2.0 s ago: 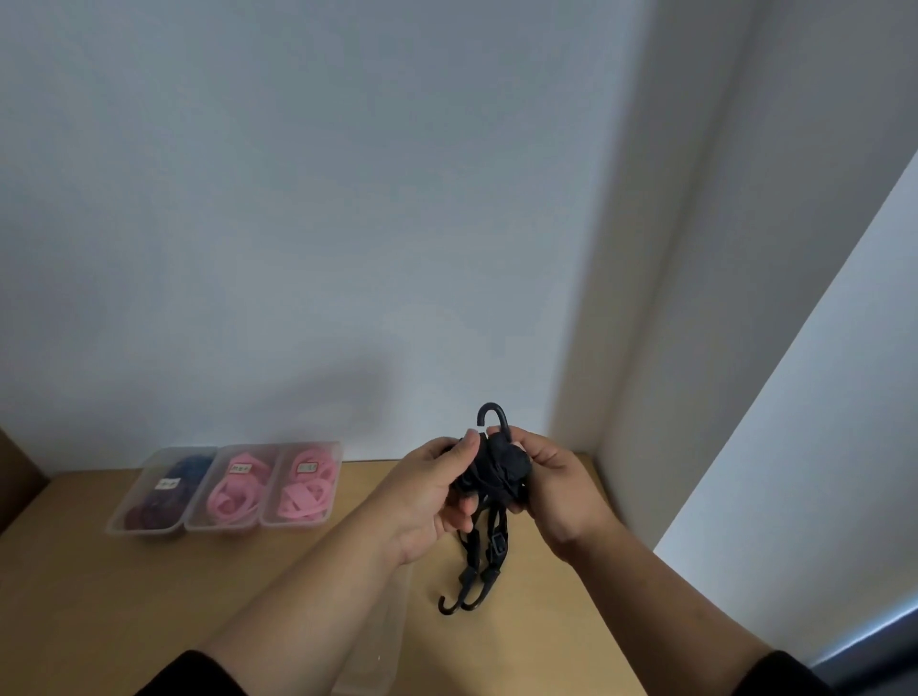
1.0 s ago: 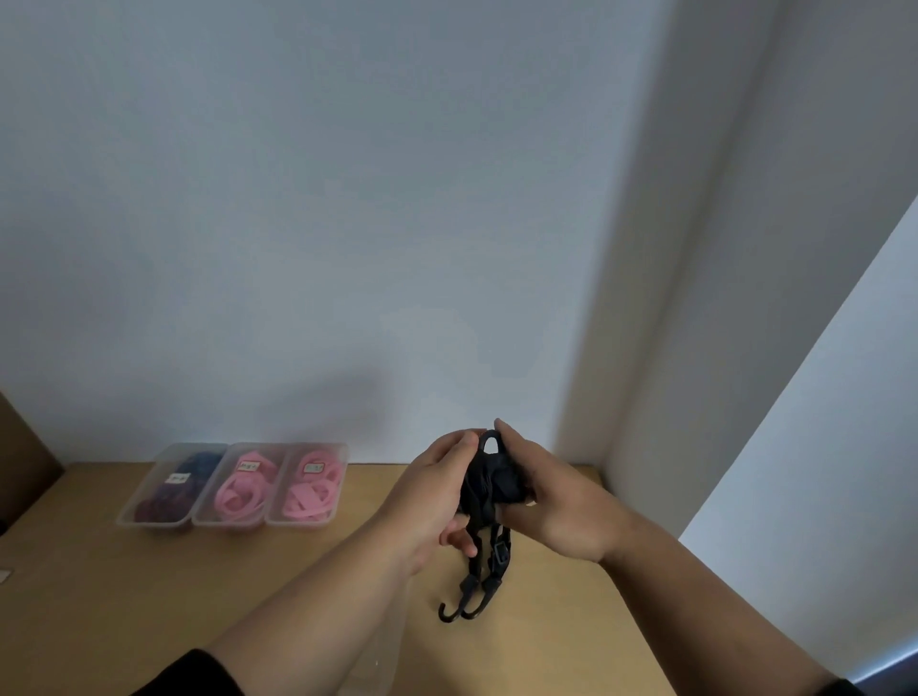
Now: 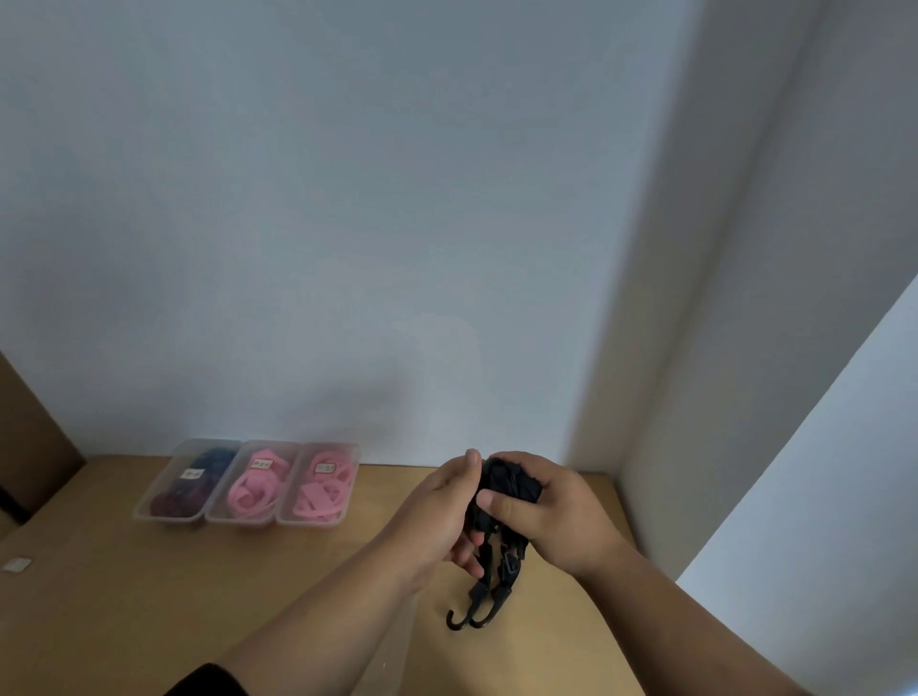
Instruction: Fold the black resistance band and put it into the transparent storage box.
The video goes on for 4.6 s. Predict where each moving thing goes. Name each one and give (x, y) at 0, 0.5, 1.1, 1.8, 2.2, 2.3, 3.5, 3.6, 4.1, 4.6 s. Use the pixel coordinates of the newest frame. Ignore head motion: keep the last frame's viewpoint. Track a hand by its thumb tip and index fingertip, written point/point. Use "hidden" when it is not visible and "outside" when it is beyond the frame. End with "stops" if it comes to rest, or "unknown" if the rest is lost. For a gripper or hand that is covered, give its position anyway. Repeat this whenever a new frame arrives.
black resistance band with hooks: (505, 488) (407, 515) (382, 566) (384, 576) (377, 575) (380, 572) (365, 580) stops
black resistance band with hooks: (501, 568) (501, 568) (501, 568) (501, 568) (501, 568) (501, 568) (501, 548) (504, 550) (534, 563) (528, 525)
left hand: (479, 449)/(503, 473) (387, 521)/(388, 498) (371, 591)/(364, 570) (373, 595)/(366, 528) (354, 572)/(361, 537) (358, 570)/(366, 527) (474, 632)/(474, 611) (473, 625)/(475, 610) (490, 548)/(494, 539) (475, 454)/(482, 470)
right hand: (478, 493)/(478, 473) (409, 526)/(412, 500) (385, 569)/(394, 562) (378, 569)/(396, 574) (366, 578)/(390, 553) (373, 575)/(393, 553) (497, 618)/(492, 602) (504, 620)/(497, 602) (516, 521)/(506, 493) (479, 454)/(459, 441)

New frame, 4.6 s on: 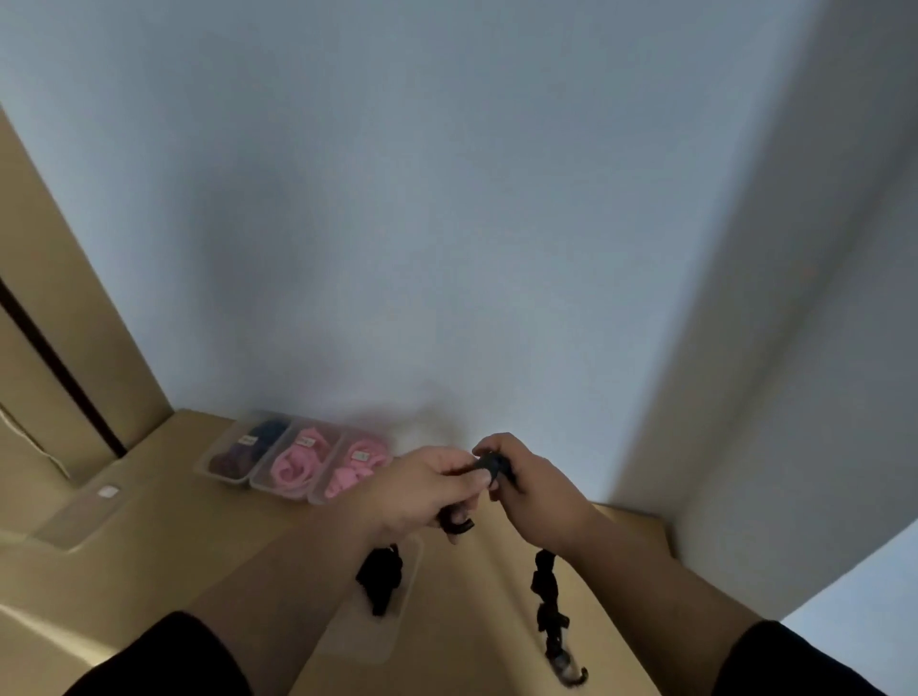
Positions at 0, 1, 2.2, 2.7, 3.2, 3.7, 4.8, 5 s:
black resistance band with hooks: (539, 563) (397, 556) (128, 679) (190, 596) (213, 481) (221, 475) (250, 476) (265, 474)
left hand: (486, 475)/(491, 494) (346, 437)/(334, 456) (56, 527)/(56, 499) (124, 512)/(103, 545) (149, 460)/(160, 466) (142, 460)/(158, 474) (179, 490)/(201, 455) (193, 480)/(204, 478)
right hand: (496, 474)/(475, 457) (358, 443)/(357, 400) (18, 570)/outside (84, 526)/(99, 560) (155, 526)/(156, 519) (195, 507)/(183, 504) (161, 504)/(165, 549) (206, 484)/(213, 545)

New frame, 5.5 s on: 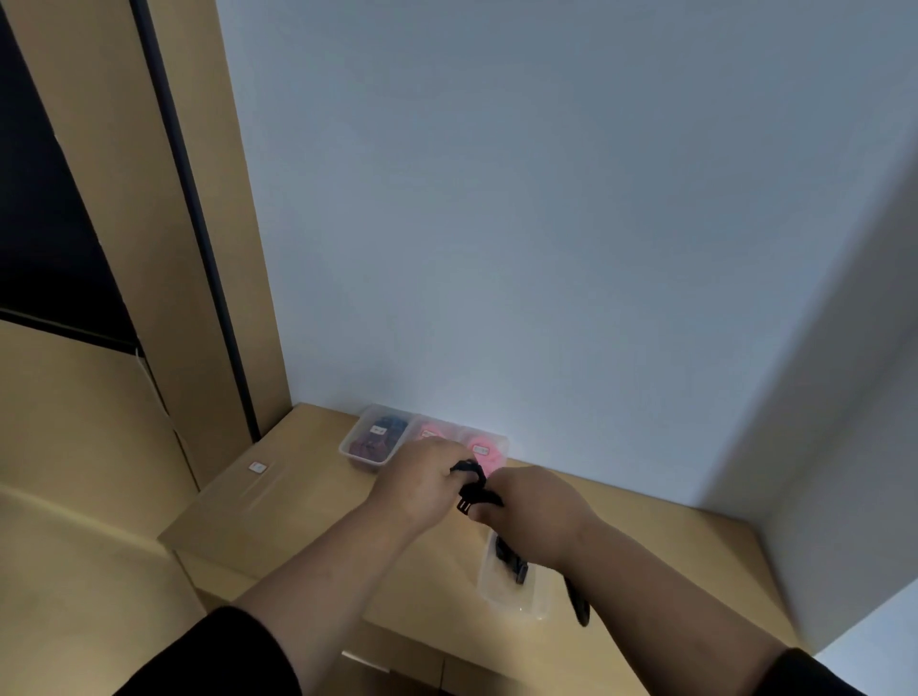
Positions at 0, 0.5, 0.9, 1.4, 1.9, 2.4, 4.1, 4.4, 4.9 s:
black resistance band with hooks: (475, 488) (512, 501) (512, 482) (469, 469) (487, 526) (527, 504) (530, 471) (518, 475) (532, 479)
left hand: (469, 467)/(473, 471) (483, 518)/(485, 504) (504, 508)/(504, 480) (459, 468)/(464, 442) (469, 534)/(484, 526) (517, 529)/(529, 516) (521, 498)/(515, 493) (510, 486)/(507, 477) (517, 493)/(530, 485)
right hand: (472, 503)/(499, 519) (501, 477)/(513, 475) (506, 465)/(501, 470) (470, 507)/(461, 507) (507, 518)/(501, 506) (521, 474)/(515, 480) (528, 507)/(521, 511) (515, 502)/(493, 528) (519, 521)/(499, 504)

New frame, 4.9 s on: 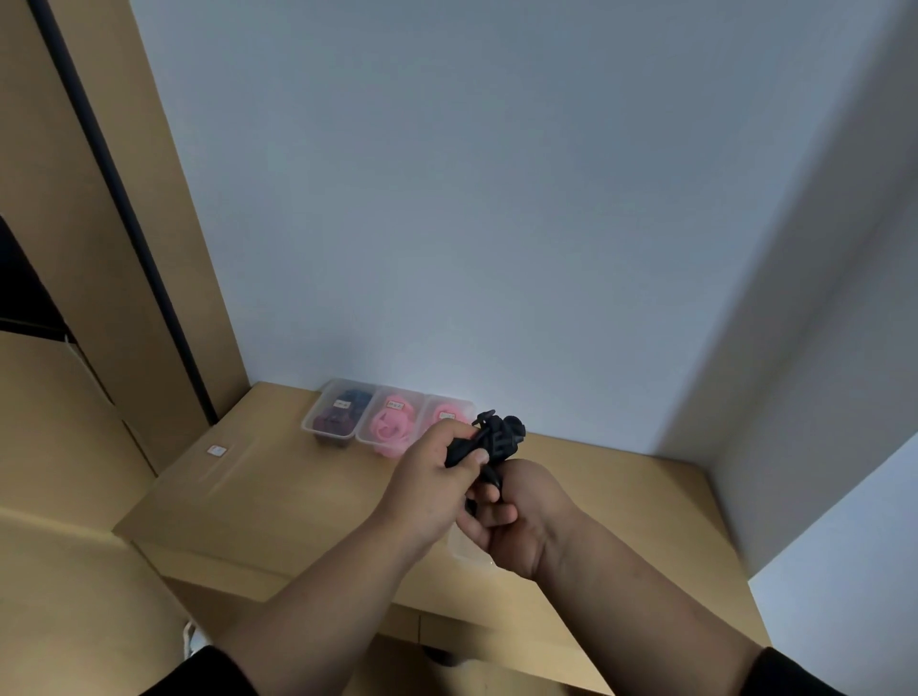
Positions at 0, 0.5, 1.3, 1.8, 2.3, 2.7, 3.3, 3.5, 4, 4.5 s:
black resistance band with hooks: (491, 439) (477, 418) (486, 411) (487, 444) (499, 482) (487, 511) (478, 542) (478, 548) (485, 551) (488, 547)
left hand: (476, 454)/(488, 445) (461, 444)/(476, 431) (471, 445)/(484, 433) (463, 473)/(484, 476) (481, 492)/(491, 485) (474, 513)/(474, 512) (465, 542)/(460, 536) (464, 546)/(464, 533) (470, 530)/(467, 528) (463, 497)/(467, 488)
right hand: (480, 481)/(459, 465) (476, 451)/(451, 446) (462, 442)/(470, 419) (466, 464)/(484, 437) (498, 470)/(501, 464) (497, 512)/(503, 482) (484, 540)/(500, 532) (485, 542)/(500, 541) (497, 522)/(504, 520) (485, 487)/(487, 482)

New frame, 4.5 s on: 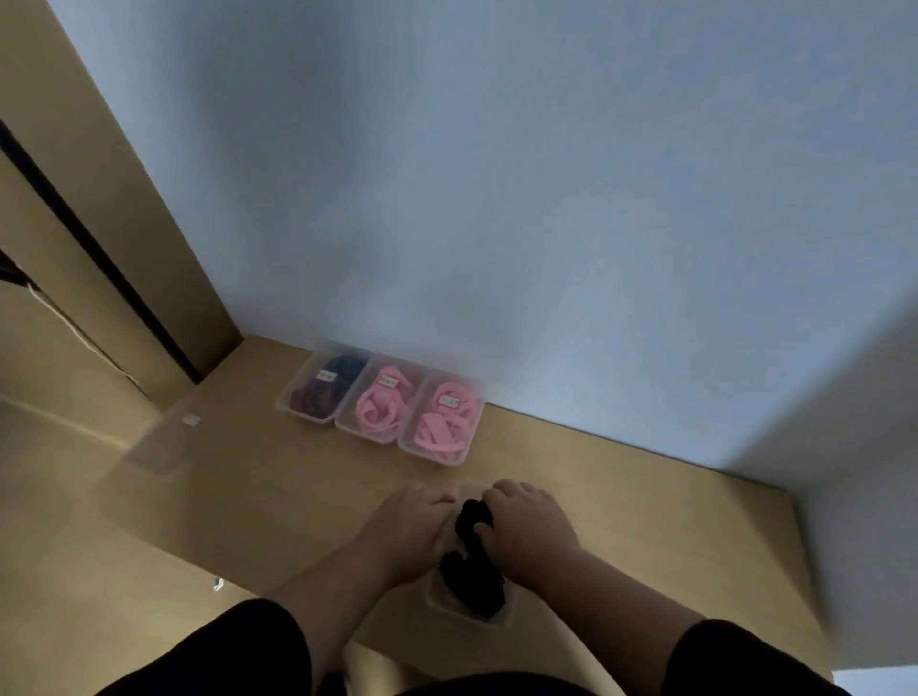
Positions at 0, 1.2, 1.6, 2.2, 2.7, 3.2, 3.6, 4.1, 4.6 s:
transparent lid with red-edged label: (179, 432) (172, 435) (200, 439) (262, 409) (403, 423) (498, 493) (487, 546) (483, 552) (476, 553)
left hand: (446, 526)/(456, 509) (117, 476)/(120, 456) (155, 476)/(132, 453) (194, 439)/(187, 426) (324, 451)/(323, 427) (436, 550)/(448, 495) (461, 607)/(479, 544) (456, 619)/(475, 567) (456, 628)/(466, 585)
right hand: (476, 518)/(483, 504) (184, 424)/(206, 399) (205, 420)/(223, 405) (279, 366)/(273, 355) (436, 369)/(432, 364) (529, 431)/(527, 423) (496, 492)/(504, 472) (490, 526)/(480, 469) (459, 524)/(472, 478)

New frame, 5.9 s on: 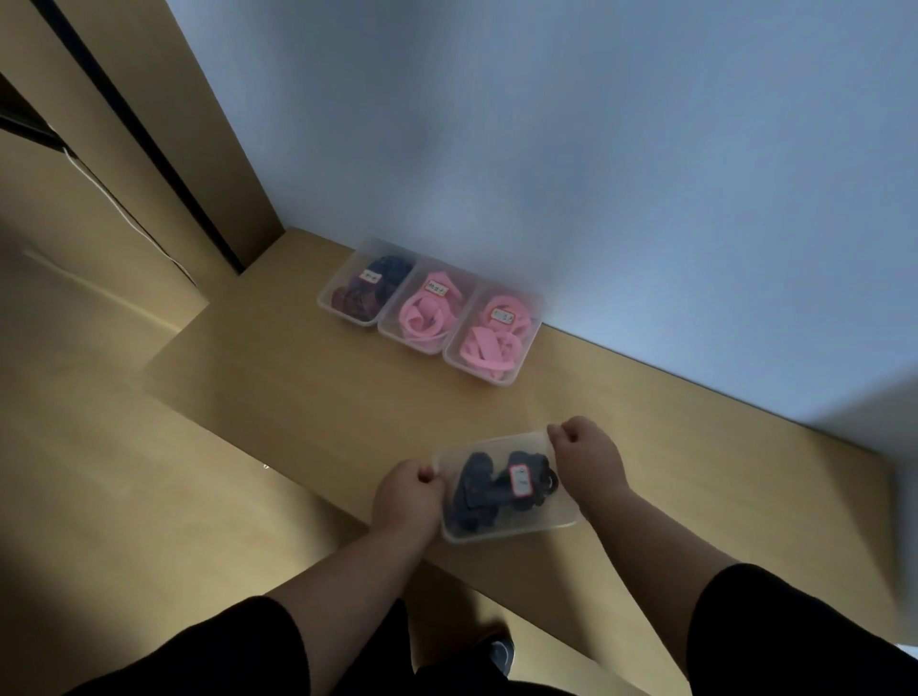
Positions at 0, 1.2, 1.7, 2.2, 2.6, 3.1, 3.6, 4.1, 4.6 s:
black resistance band with hooks: (529, 478) (525, 493) (527, 495) (526, 487) (525, 488) (527, 481) (431, 384) (266, 278) (265, 241)
black resistance band with hooks: (475, 494) (468, 483) (471, 486) (477, 480) (477, 480) (471, 479) (391, 418) (258, 326) (263, 286)
transparent storage box: (502, 488) (497, 491) (500, 493) (499, 486) (498, 485) (497, 483) (409, 404) (262, 304) (264, 265)
transparent lid with red-edged label: (503, 485) (499, 489) (500, 490) (501, 483) (500, 483) (499, 479) (409, 401) (259, 300) (261, 259)
left hand: (440, 469)/(434, 486) (439, 490)/(439, 520) (441, 484)/(431, 486) (460, 432)/(450, 464) (459, 430)/(453, 458) (447, 433)/(444, 464) (345, 394)/(360, 418) (201, 323)/(225, 336) (214, 274)/(222, 280)
right hand: (554, 424)/(553, 443) (565, 487)/(552, 515) (561, 484)/(560, 482) (565, 445)/(551, 462) (564, 444)/(552, 462) (563, 467)/(550, 483) (465, 379)/(458, 383) (294, 299)/(294, 295) (286, 273)/(281, 277)

